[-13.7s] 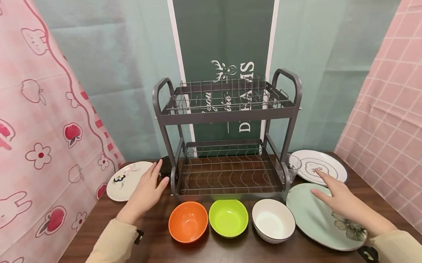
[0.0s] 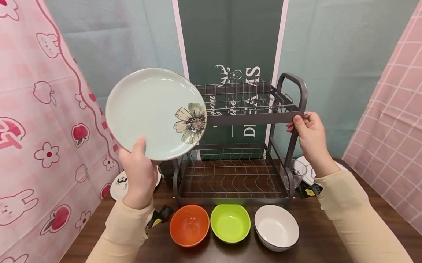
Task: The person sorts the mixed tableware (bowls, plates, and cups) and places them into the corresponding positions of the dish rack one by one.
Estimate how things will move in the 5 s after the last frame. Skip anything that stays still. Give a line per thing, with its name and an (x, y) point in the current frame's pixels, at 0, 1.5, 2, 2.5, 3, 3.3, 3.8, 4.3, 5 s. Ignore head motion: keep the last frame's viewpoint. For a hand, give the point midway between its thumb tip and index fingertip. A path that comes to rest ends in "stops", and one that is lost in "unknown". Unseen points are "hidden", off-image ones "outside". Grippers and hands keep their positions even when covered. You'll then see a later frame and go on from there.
pale green plate with flower print: (156, 114) (138, 82) (143, 75) (150, 71) (160, 67) (169, 65) (177, 66) (180, 67) (180, 72)
left hand: (139, 130) (123, 97) (131, 92) (143, 88) (150, 82) (158, 78) (166, 77) (170, 78) (171, 82)

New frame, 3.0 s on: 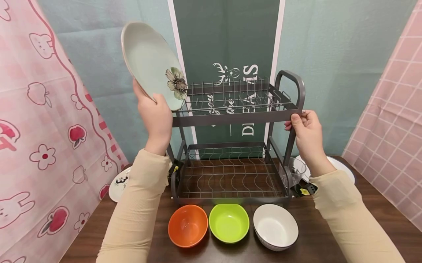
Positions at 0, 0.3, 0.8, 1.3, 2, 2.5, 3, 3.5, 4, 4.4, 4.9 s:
pale green plate with flower print: (154, 66) (163, 64) (172, 65) (174, 66) (175, 71) (175, 72) stops
left hand: (145, 81) (152, 78) (161, 77) (165, 77) (166, 81) (166, 81) (167, 80) (165, 80) (166, 80) (170, 83) (171, 83)

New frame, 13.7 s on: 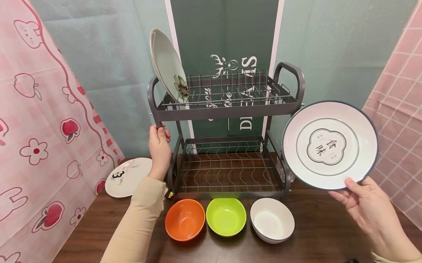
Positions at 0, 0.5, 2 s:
white blue-rimmed plate with Chinese characters: (330, 145) (321, 143) (265, 143)
right hand: (355, 177) (344, 171) (294, 163)

